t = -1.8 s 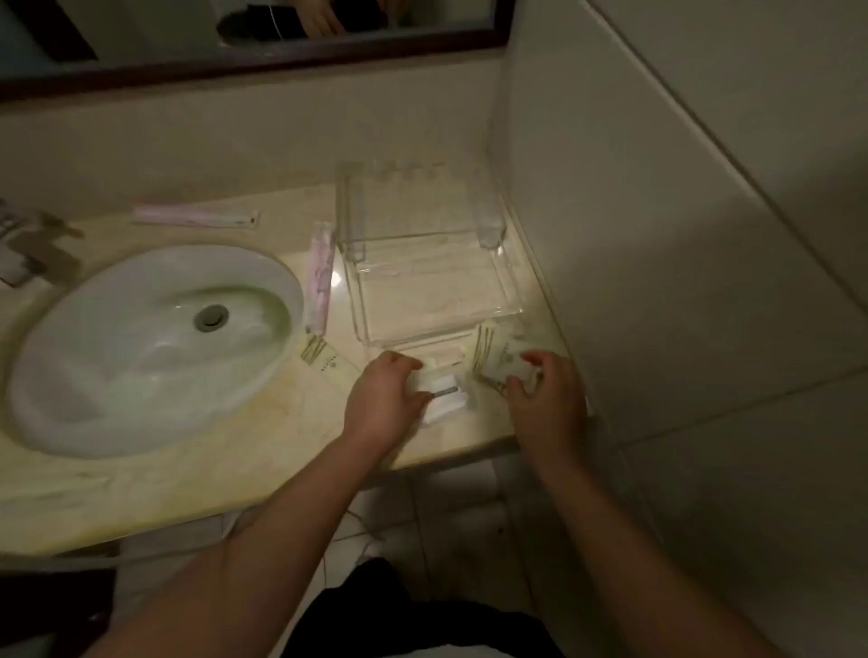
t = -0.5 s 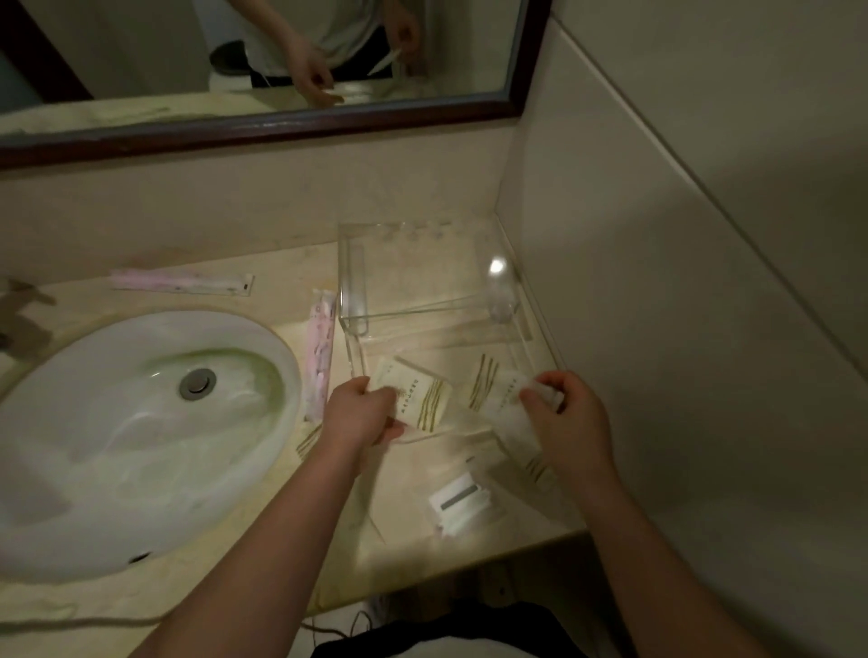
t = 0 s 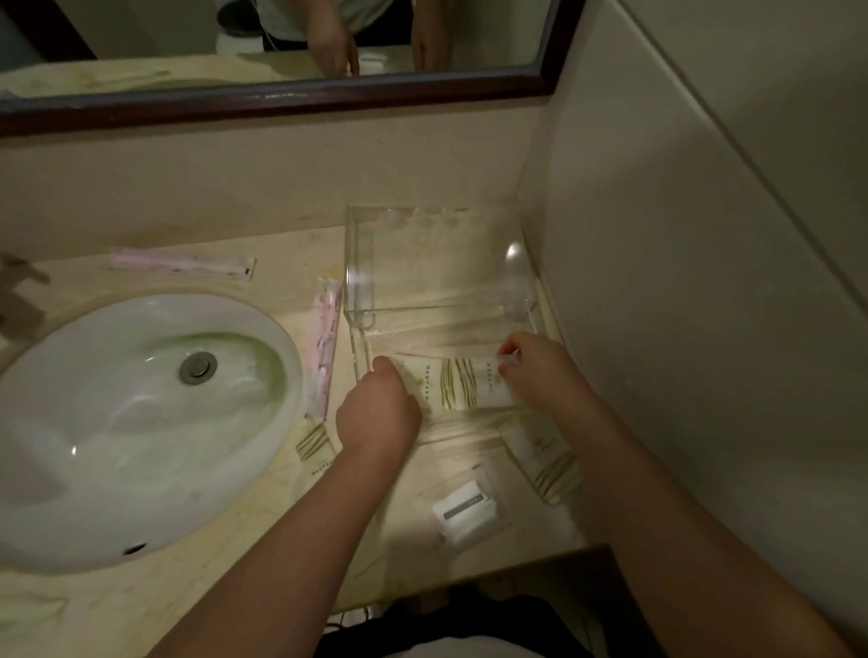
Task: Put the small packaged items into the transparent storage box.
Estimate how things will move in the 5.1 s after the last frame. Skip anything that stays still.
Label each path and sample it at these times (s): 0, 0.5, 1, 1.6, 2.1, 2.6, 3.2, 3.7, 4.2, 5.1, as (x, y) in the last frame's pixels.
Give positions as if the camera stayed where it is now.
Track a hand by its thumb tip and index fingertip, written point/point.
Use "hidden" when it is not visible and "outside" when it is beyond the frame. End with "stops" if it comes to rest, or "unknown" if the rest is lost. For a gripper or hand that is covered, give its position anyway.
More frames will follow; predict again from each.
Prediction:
square cream sachet with stripes: (486, 383) (498, 351) (452, 375) (468, 387) (486, 382) stops
square cream sachet with stripes: (542, 459) (542, 459) (542, 459) (542, 459) (534, 450) (463, 476) (424, 416) (417, 358) (386, 331) (410, 336)
square cream sachet with stripes: hidden hidden hidden hidden hidden hidden (442, 439) (479, 351) (483, 308) (513, 299)
left hand: (398, 397)/(383, 377) (445, 420)/(438, 400) (436, 425)/(430, 402) (445, 429)/(443, 404) (363, 448)/(371, 447) (323, 477)/(289, 433) (414, 412)/(406, 413) (381, 357)/(388, 370) (349, 331)/(345, 342) (378, 330)/(374, 337)
right hand: (503, 359)/(498, 358) (507, 333)/(506, 305) (457, 366)/(441, 357) (473, 393)/(469, 365) (522, 470)/(552, 430) (452, 469)/(465, 467) (438, 427)/(432, 408) (478, 349)/(470, 360) (505, 318)/(505, 309) (527, 302)/(534, 284)

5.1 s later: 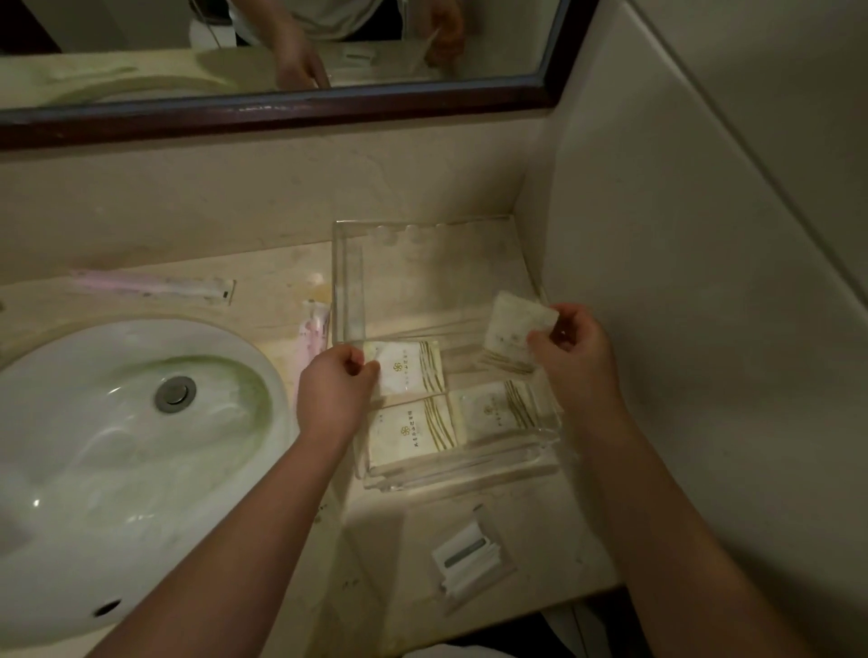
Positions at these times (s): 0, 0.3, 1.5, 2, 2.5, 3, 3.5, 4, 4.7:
square cream sachet with stripes: (517, 331) (478, 363) (467, 369) (476, 368) stops
clear packet with white contents and gray band: (467, 558) (467, 558) (467, 558) (467, 558) (460, 558) (394, 435) stops
long cream packet with stripes: (339, 556) (339, 556) (339, 556) (339, 556) (339, 556) (259, 544) (236, 513) (443, 423) (437, 444)
left hand: (371, 364)/(367, 373) (370, 370)/(365, 369) (429, 440)/(423, 381) (368, 473)/(380, 455) (347, 543)/(332, 505) (286, 520)/(245, 476) (241, 449)/(236, 438) (381, 395)/(373, 386) (378, 427)/(366, 412)
right hand: (531, 334)/(540, 316) (484, 336)/(472, 328) (461, 413)/(468, 364) (451, 519)/(449, 485) (466, 572)/(467, 543) (405, 433)/(406, 418) (408, 427)/(412, 393) (510, 412)/(509, 433) (480, 403)/(502, 382)

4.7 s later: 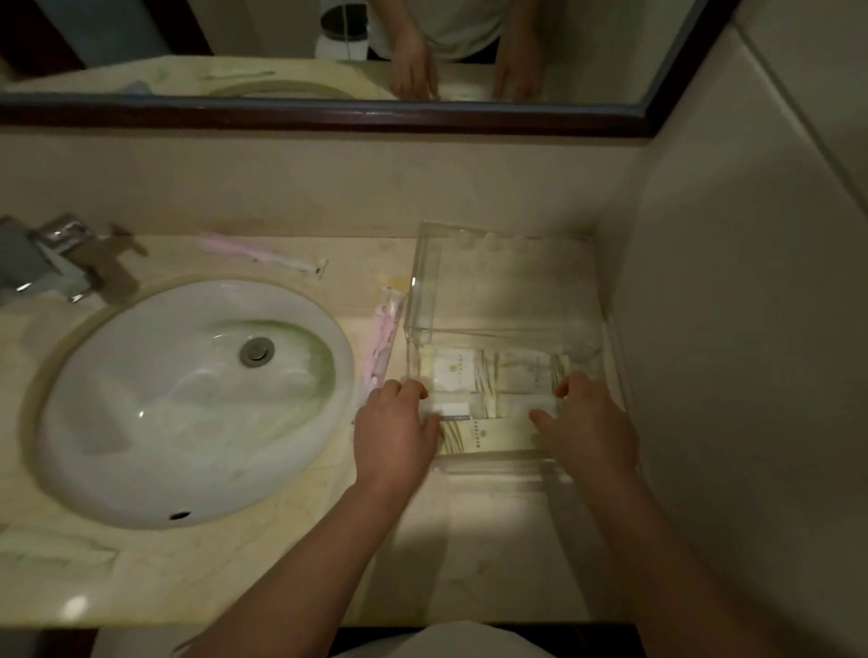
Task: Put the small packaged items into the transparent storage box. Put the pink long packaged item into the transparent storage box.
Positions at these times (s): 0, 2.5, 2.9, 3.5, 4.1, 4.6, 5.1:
pink wrapped toothbrush: (380, 347) (498, 315) (585, 321) (499, 353) (492, 359) (486, 353) (496, 350)
pink wrapped toothbrush: (262, 254) (478, 371) (495, 377) stops
left hand: (434, 410)/(425, 394) (528, 378)/(525, 375) (523, 399)/(527, 391) (467, 348)/(467, 355) (456, 391)/(464, 379) (468, 408)/(463, 365) (210, 388)/(227, 364)
right hand: (533, 408)/(558, 393) (510, 320)/(499, 309) (587, 311)/(582, 305) (537, 349)/(532, 350) (537, 392)/(522, 354) (530, 386)/(527, 359) (313, 383)/(315, 352)

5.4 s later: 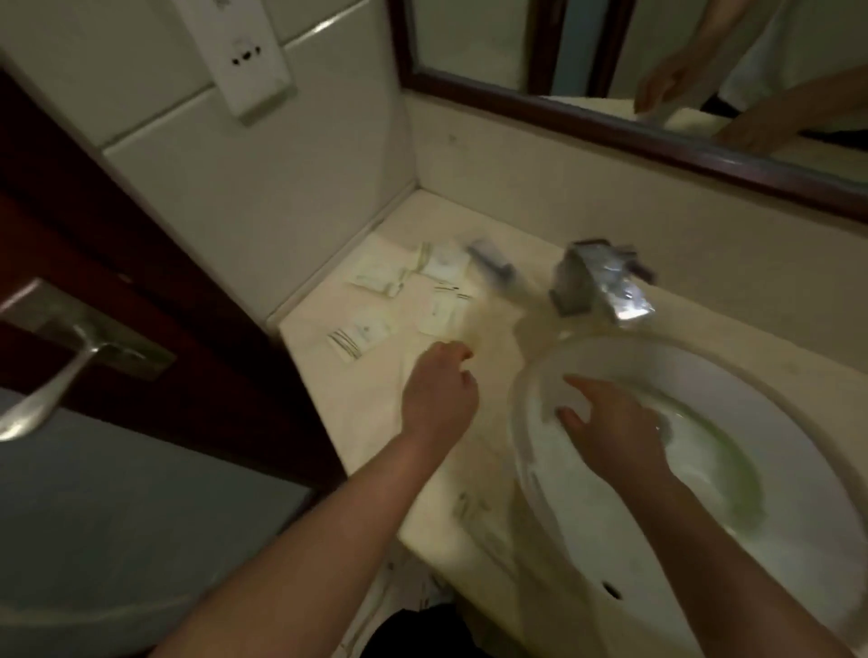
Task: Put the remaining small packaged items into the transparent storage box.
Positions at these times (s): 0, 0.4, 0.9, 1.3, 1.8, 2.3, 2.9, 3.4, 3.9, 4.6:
square cream sachet with stripes: (361, 334) (368, 322) (369, 322) (524, 346) outside outside outside outside outside outside
square cream sachet with stripes: (446, 312) (439, 309) (448, 311) (607, 393) outside outside outside outside outside outside
left hand: (461, 377)/(465, 355) (368, 331)/(353, 307) (372, 314)/(361, 322) (513, 352)/(520, 328) outside outside outside outside outside outside
right hand: (559, 415)/(567, 382) (435, 320)/(457, 298) (437, 323)/(464, 295) (607, 394)/(628, 383) outside outside outside outside outside outside

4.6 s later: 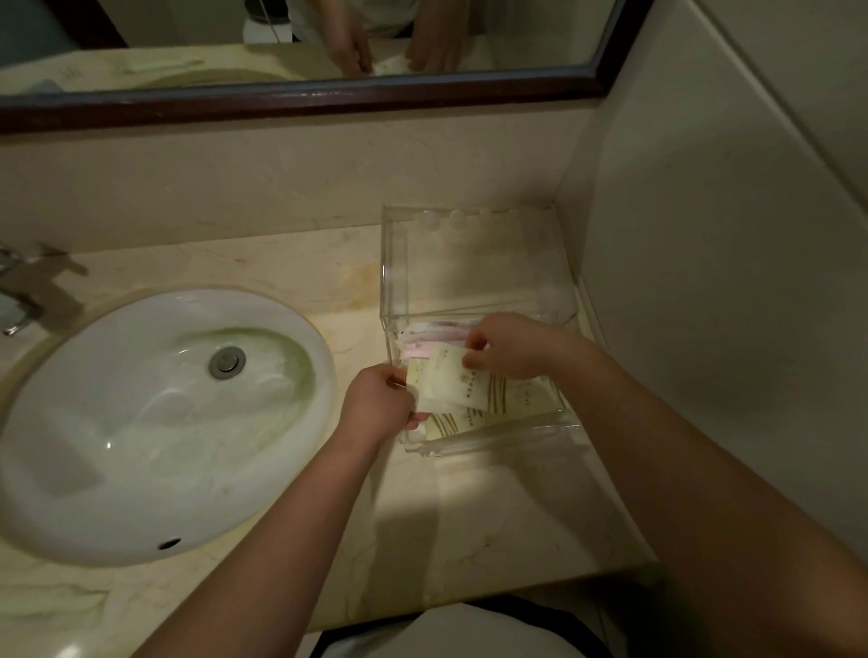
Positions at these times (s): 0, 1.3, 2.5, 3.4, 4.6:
square cream sachet with stripes: (423, 389) (430, 351) hidden hidden (439, 380)
square cream sachet with stripes: (464, 380) (524, 388) stops
long cream packet with stripes: outside outside outside outside (252, 472)
long cream packet with stripes: (52, 602) (52, 602) (52, 602) (32, 589) (439, 500)
left hand: (395, 404)/(416, 389) (405, 350)/(397, 362) (220, 454)/(224, 414) outside (248, 478)/(249, 480)
right hand: (462, 359)/(470, 368) (450, 333)/(467, 321) (319, 427)/(318, 388) outside (409, 521)/(388, 506)

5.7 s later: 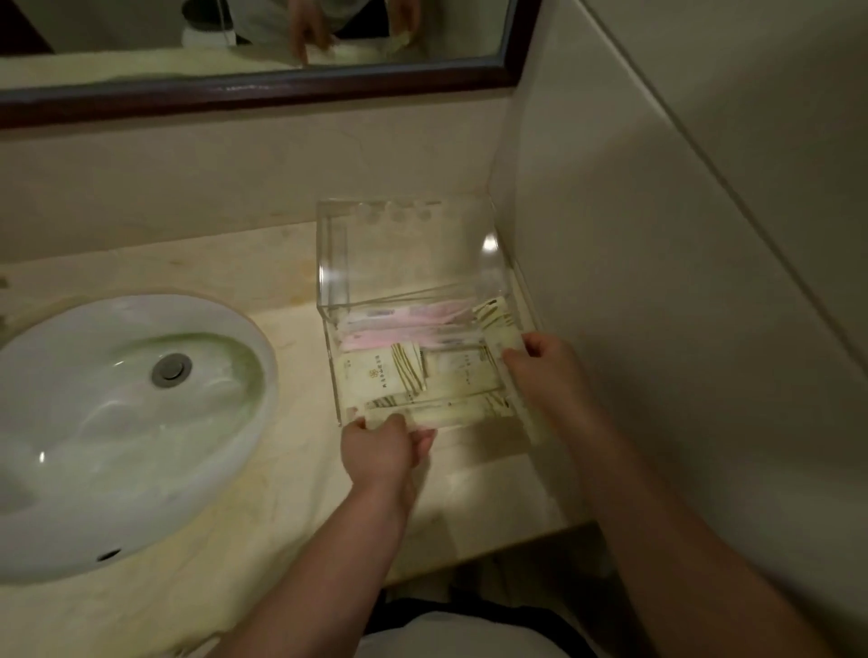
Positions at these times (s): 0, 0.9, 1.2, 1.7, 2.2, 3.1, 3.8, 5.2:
long cream packet with stripes: (437, 411) (428, 391) (435, 399) (465, 359) (463, 394) (423, 417) (426, 395) hidden
long cream packet with stripes: (510, 364) (505, 359) (507, 366) (499, 420) (510, 427) (487, 385) (483, 342) (429, 408)
left hand: (401, 426)/(395, 408) (390, 406)/(391, 414) (384, 413)/(382, 433) (453, 424)/(453, 424) (433, 445)/(434, 446) (378, 415)/(375, 409) (377, 410)/(385, 433) (400, 373)/(391, 376)
right hand: (506, 349)/(496, 352) (489, 374)/(490, 375) (492, 382)/(492, 388) (466, 381)/(462, 375) (484, 380)/(483, 378) (479, 414)/(477, 414) (473, 358)/(493, 349) (460, 421)/(446, 412)

